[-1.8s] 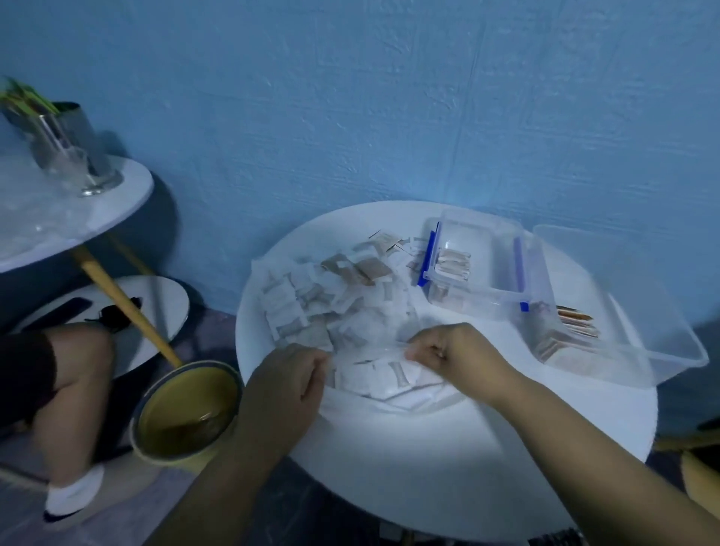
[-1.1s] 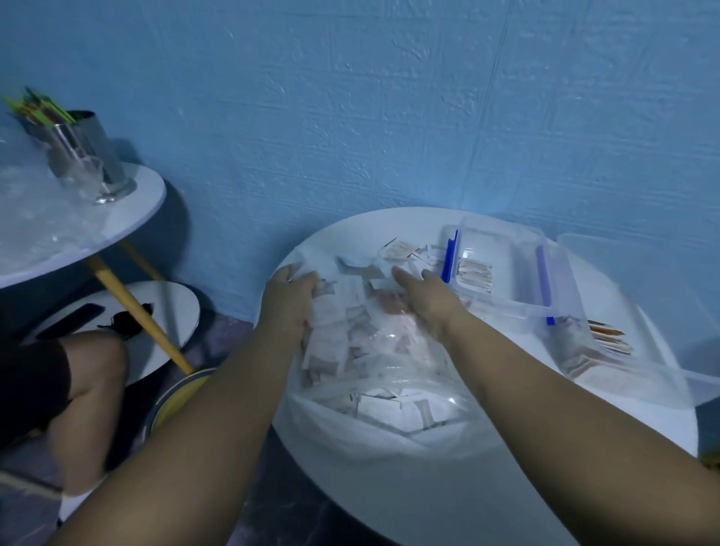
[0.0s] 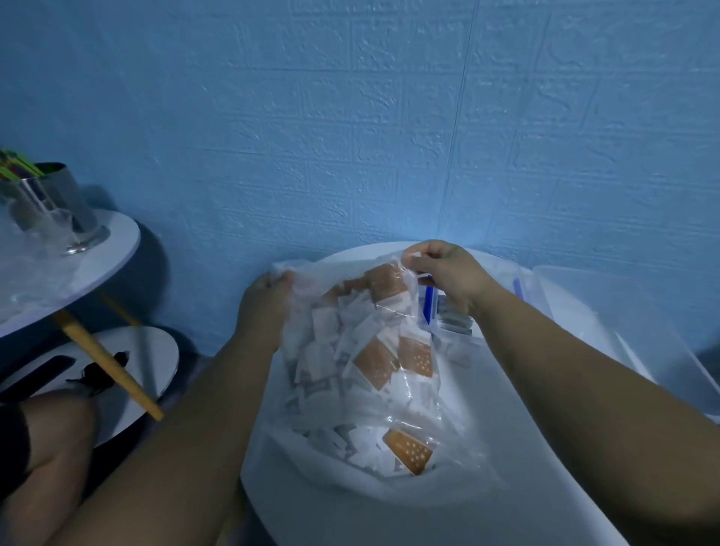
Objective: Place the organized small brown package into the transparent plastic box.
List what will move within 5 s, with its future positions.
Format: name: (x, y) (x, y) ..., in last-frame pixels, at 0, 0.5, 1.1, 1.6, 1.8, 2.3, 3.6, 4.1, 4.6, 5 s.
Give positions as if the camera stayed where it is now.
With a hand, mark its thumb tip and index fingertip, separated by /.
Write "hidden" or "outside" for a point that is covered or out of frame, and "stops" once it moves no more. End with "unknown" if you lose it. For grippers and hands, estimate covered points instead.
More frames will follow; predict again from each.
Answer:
clear plastic bag of packets: (367, 371) (363, 370) (363, 363) (357, 335) (358, 341) (351, 342) stops
stack of small white packets: hidden hidden hidden hidden hidden hidden (397, 376) (379, 438) (291, 427) (300, 421)
left hand: (291, 268)/(299, 277) (305, 256)/(307, 270) (297, 275)/(304, 288) (283, 270)/(291, 280) (292, 290)/(296, 294) (351, 388)/(354, 387) (326, 366)/(331, 375) (372, 428)/(371, 416) (298, 418)/(291, 407) (307, 414)/(298, 405)
right hand: (403, 261)/(403, 257) (405, 256)/(425, 271) (403, 248)/(408, 259) (383, 253)/(392, 252) (373, 269)/(380, 263) (379, 381)/(389, 389) (408, 380)/(406, 379) (380, 432)/(387, 418) (366, 396)/(372, 372) (370, 384)/(370, 379)

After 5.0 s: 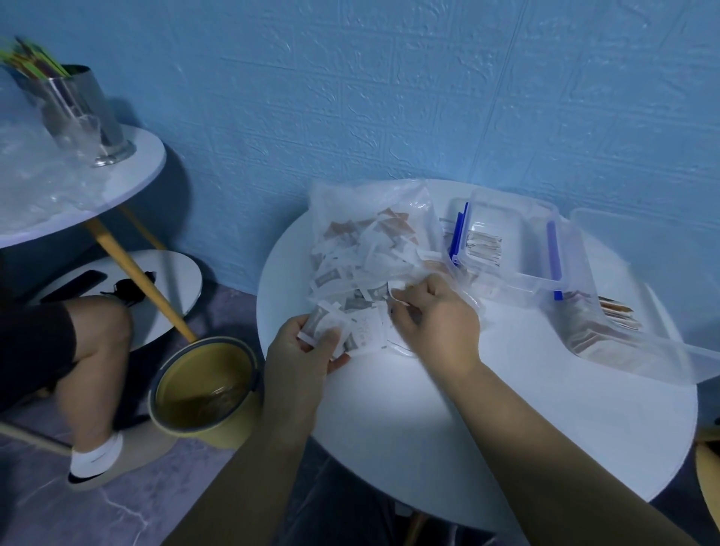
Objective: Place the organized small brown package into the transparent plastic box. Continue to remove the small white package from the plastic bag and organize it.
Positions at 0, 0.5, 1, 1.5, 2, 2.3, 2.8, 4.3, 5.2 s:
stack of small white packets: (326, 326) (360, 343) (513, 362) (526, 365) (514, 372) (514, 370) (515, 372) (483, 232) (486, 233)
left hand: (333, 319)/(324, 313) (370, 336)/(359, 325) (493, 355)/(503, 345) (523, 376)/(523, 353) (520, 382)/(497, 342) (503, 376)/(492, 334) (502, 381)/(496, 365) (510, 279)/(476, 231) (454, 236)/(459, 237)
right hand: (393, 302)/(394, 298) (474, 321)/(470, 329) (557, 366)/(566, 341) (542, 374)/(544, 364) (517, 381)/(533, 332) (518, 381)/(545, 332) (524, 382)/(523, 342) (484, 228)/(482, 227) (484, 199)/(479, 193)

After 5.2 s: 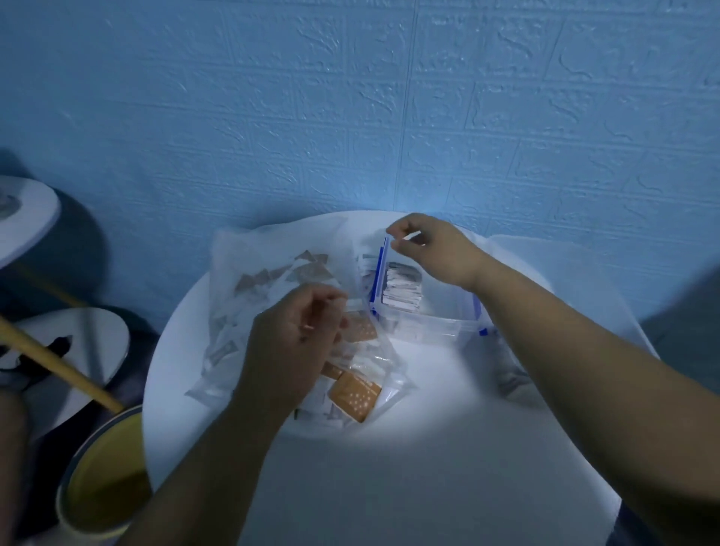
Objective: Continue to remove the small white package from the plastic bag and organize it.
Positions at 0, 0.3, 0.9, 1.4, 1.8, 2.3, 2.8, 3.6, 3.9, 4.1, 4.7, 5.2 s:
clear plastic bag of packets: (281, 310) (281, 310) (281, 310) (281, 310) (281, 310) (281, 310) (281, 310) (285, 323) (281, 329) stops
stack of small brown packets: hidden hidden (301, 373) (283, 337) (294, 350) (289, 370) (275, 366) (277, 352) (279, 346) (280, 340) stops
left hand: (345, 299)/(350, 300) (337, 411)/(330, 390) (297, 385)/(291, 372) (273, 339)/(265, 329) (280, 351)/(282, 342) (280, 370)/(276, 356) (268, 364)/(261, 348) (266, 354)/(260, 341) (268, 346)/(260, 332) (269, 340)/(260, 322) (271, 333)/(264, 318) (270, 333)/(262, 319)
right hand: (392, 241)/(386, 234) (371, 392)/(358, 393) (377, 373)/(351, 355) (326, 400)/(319, 351) (355, 362)/(355, 359) (360, 357)/(375, 328) (351, 351)/(344, 354) (358, 326)/(347, 316) (357, 345)/(328, 352) (326, 363)/(324, 336) (342, 341)/(317, 337) (324, 344)/(319, 336)

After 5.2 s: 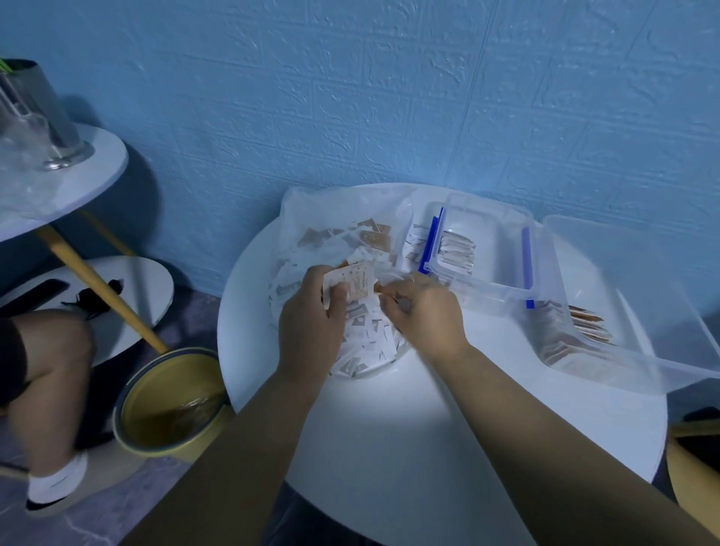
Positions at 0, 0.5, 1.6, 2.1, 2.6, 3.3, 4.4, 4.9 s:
stack of small brown packets: (349, 283) (404, 310) (491, 384) (494, 395) (667, 297) (582, 300) stops
left hand: (340, 278)/(331, 266) (376, 295)/(380, 288) (480, 398)/(482, 367) (481, 395)/(476, 371) (608, 342)/(591, 305) (620, 353)/(578, 301) (560, 347)/(566, 332) (348, 354)/(331, 324)
right hand: (381, 298)/(377, 291) (450, 316)/(446, 324) (487, 396)/(478, 367) (488, 403)/(482, 380) (651, 313)/(662, 287) (572, 290)/(561, 292) (582, 266)/(576, 261) (394, 334)/(380, 309)

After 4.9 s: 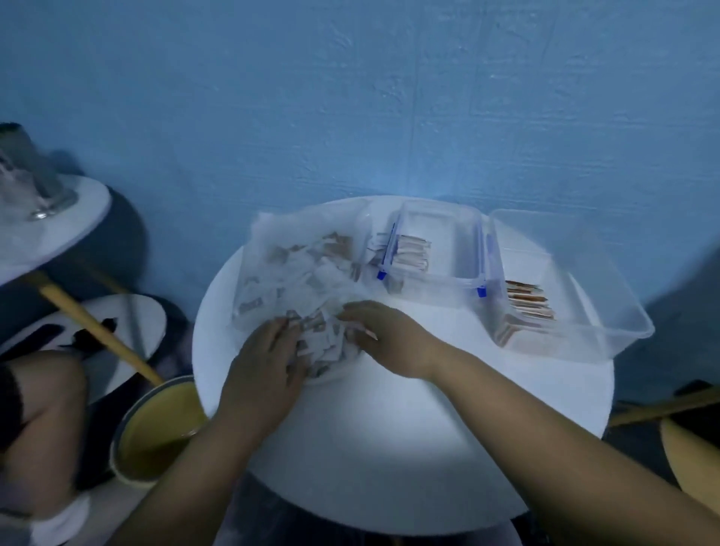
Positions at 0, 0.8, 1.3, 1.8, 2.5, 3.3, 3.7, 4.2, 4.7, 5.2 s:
stack of small white packets: hidden hidden hidden (326, 332) (386, 320) (440, 356) (422, 367) (421, 360) (427, 365) (429, 370)
left hand: (309, 355)/(296, 330) (321, 353)/(310, 325) (320, 345)/(317, 325) (275, 304)/(274, 304) (351, 314)/(361, 319) (429, 356)/(435, 344) (413, 375)/(418, 350) (413, 371)/(418, 346) (422, 372)/(419, 354) (421, 373)/(414, 373)
right hand: (350, 331)/(338, 311) (323, 361)/(315, 316) (312, 373)/(315, 314) (328, 343)/(326, 327) (397, 314)/(392, 307) (470, 349)/(458, 334) (419, 374)/(413, 334) (431, 373)/(421, 322) (434, 370)/(424, 338) (441, 378)/(434, 369)

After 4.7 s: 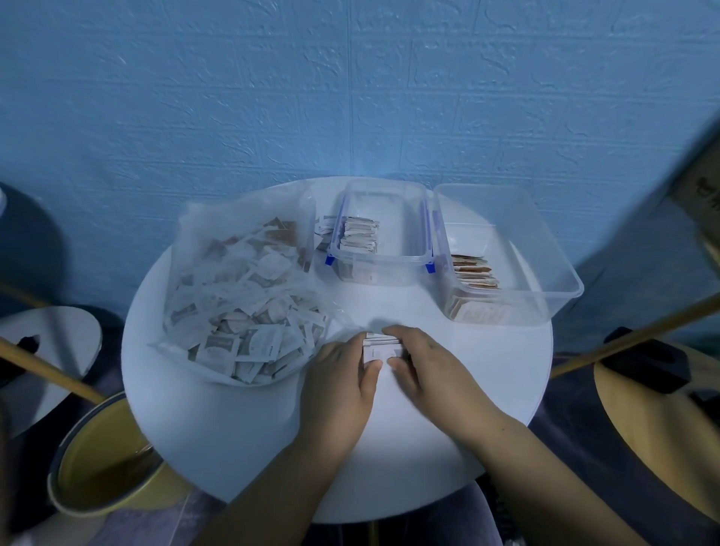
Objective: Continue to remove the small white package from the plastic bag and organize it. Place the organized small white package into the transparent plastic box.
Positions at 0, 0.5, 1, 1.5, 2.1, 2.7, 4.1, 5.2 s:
stack of small white packets: (382, 348) (385, 353) (446, 282) (437, 188) (367, 200) (362, 213) (351, 213) (351, 213)
left hand: (377, 356)/(374, 337) (377, 356)/(370, 357) (426, 289)/(422, 279) (455, 278)/(421, 249) (378, 262)/(345, 231) (383, 259)/(349, 223) (243, 335)/(244, 340) (214, 299)/(226, 309)
right hand: (389, 352)/(377, 321) (396, 360)/(389, 351) (451, 287)/(447, 273) (442, 197)/(446, 184) (380, 197)/(375, 191) (356, 207)/(357, 211) (292, 347)/(279, 331) (320, 286)/(329, 303)

